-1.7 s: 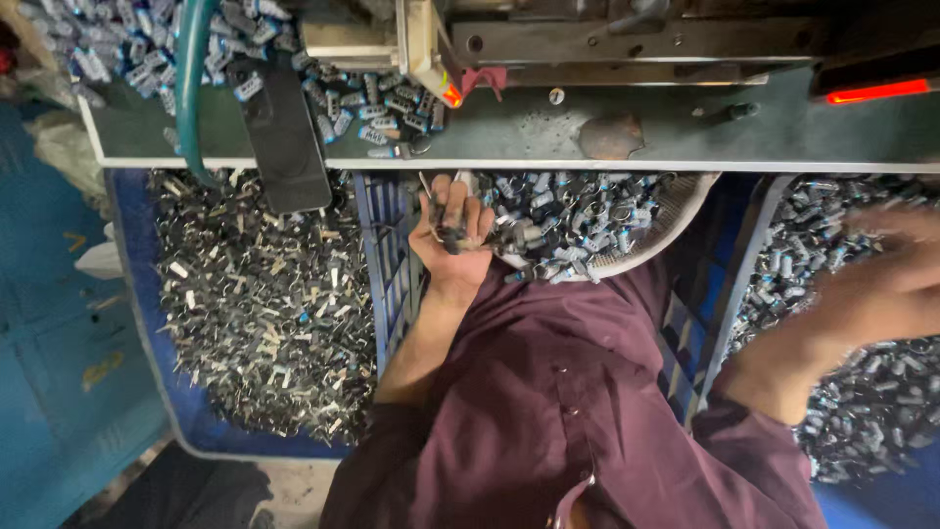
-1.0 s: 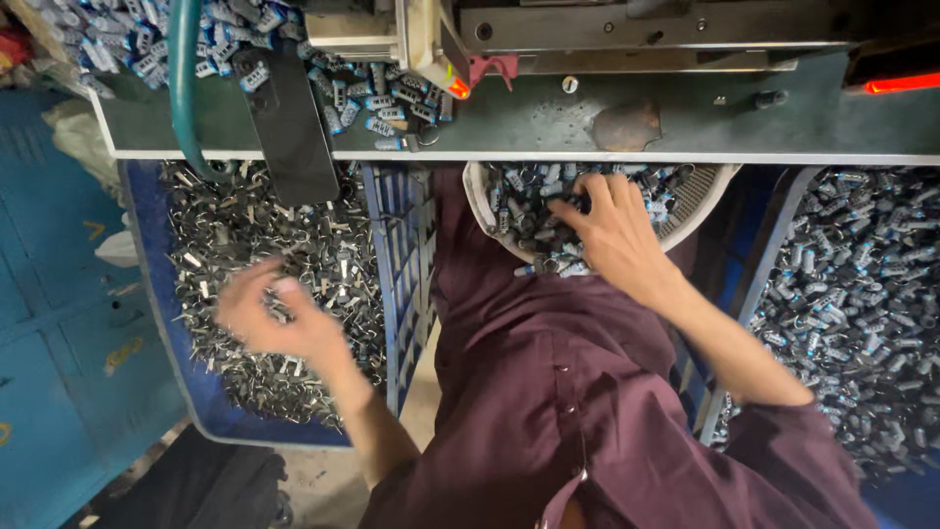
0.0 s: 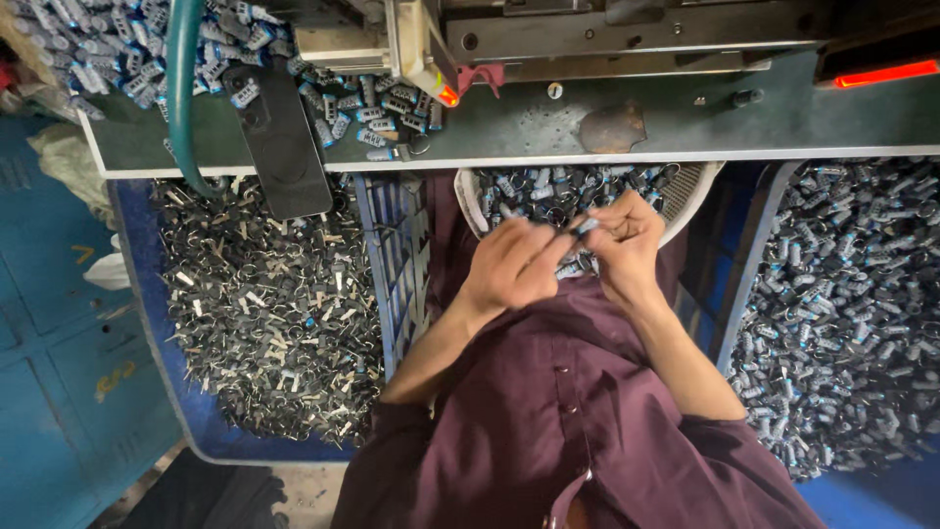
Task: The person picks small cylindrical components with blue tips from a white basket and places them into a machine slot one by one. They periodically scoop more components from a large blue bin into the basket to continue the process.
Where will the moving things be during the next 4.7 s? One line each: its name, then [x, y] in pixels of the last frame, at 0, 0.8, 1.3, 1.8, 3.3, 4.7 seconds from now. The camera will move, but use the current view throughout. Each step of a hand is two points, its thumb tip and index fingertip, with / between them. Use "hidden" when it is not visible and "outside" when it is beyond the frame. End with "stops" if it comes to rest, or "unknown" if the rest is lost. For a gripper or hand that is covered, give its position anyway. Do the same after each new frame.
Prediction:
grey cylinder with blue tip: hidden hidden hidden [518, 258] [499, 264] [585, 237]
left hand: [550, 252]/[561, 243] [490, 232]/[502, 240] [471, 230]/[483, 238] [504, 240]/[512, 244] [468, 301]/[488, 270] [556, 253]/[574, 229]
right hand: [581, 227]/[597, 214] outside/[666, 6] unknown

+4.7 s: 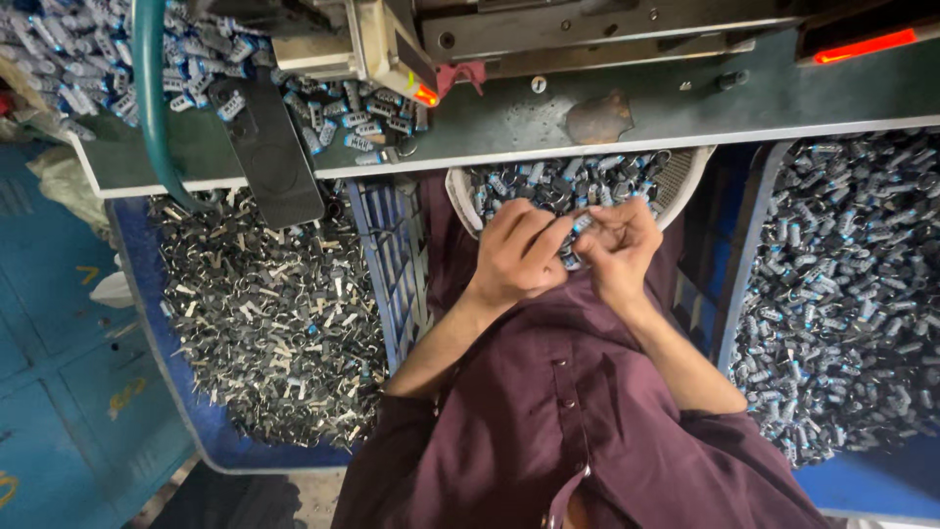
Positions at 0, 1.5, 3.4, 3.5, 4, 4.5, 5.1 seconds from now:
left hand: [552, 243]/[568, 217] [485, 239]/[498, 246] [545, 248]/[542, 226] [548, 242]/[545, 224] [535, 238]/[542, 225] [527, 247]/[536, 236] [549, 232]/[553, 224]

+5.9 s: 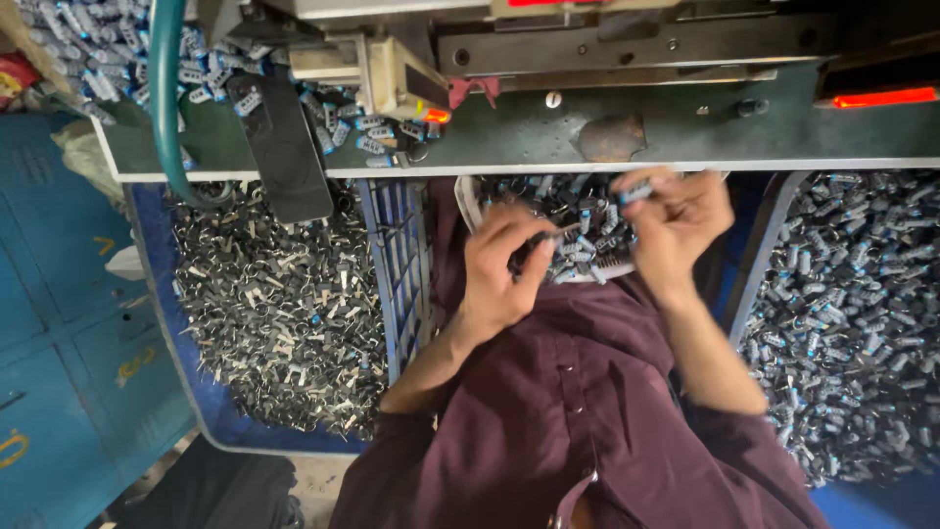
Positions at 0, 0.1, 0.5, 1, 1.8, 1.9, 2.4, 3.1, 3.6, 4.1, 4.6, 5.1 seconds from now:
grey cylinder with blue tip: [633, 193] [650, 153] hidden hidden hidden hidden hidden hidden hidden hidden hidden hidden
grey cylinder with blue tip: hidden hidden hidden hidden [574, 231] [589, 232] [609, 193] hidden hidden hidden hidden hidden
grey cylinder with blue tip: hidden hidden hidden hidden hidden hidden hidden hidden hidden [567, 238] [665, 166] hidden
small bunch of black-headed keys: [532, 244] [529, 240] [514, 234] [503, 221] [525, 223] [538, 236] [523, 227] [490, 231] [496, 223] [520, 245] [509, 257] [510, 239]
left hand: [547, 244]/[550, 231] [539, 238]/[543, 228] [524, 231]/[532, 226] [502, 216]/[516, 210] [542, 232]/[543, 218] [556, 250]/[552, 225] [532, 230]/[530, 212] [518, 236]/[507, 218] [520, 227]/[512, 212] [544, 247]/[539, 231] [538, 261]/[522, 251] [527, 256]/[508, 239]
right hand: [640, 180]/[672, 179] [671, 144]/[698, 147] [679, 11]/[655, 20] [879, 208]/[868, 178] [582, 236]/[592, 230] [590, 239]/[606, 229] [632, 185]/[664, 180] [768, 108]/[747, 115] [836, 155]/[838, 129] [585, 238]/[599, 229] [674, 150]/[710, 150] [692, 12]/[673, 41]

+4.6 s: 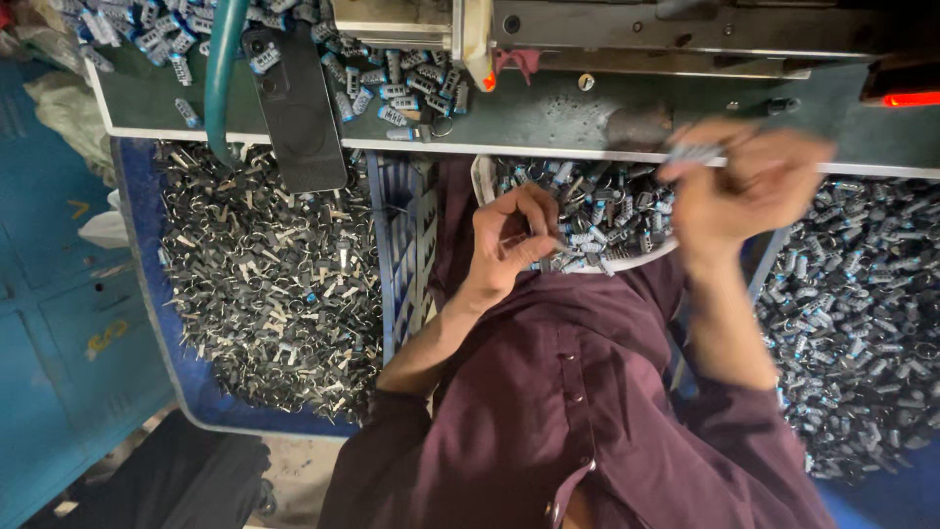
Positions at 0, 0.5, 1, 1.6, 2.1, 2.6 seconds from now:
small bunch of black-headed keys: [526, 240] [528, 221] [429, 259] hidden hidden hidden
left hand: [556, 244]/[540, 233] [544, 239]/[526, 220] [442, 244]/[438, 230] [560, 216]/[561, 201] [579, 224]/[582, 208] [580, 229]/[575, 217]
right hand: [704, 138]/[742, 140] outside/[717, 24] [782, 112]/[775, 100] [852, 170]/[872, 141] [616, 212]/[613, 202] [616, 197]/[648, 193]

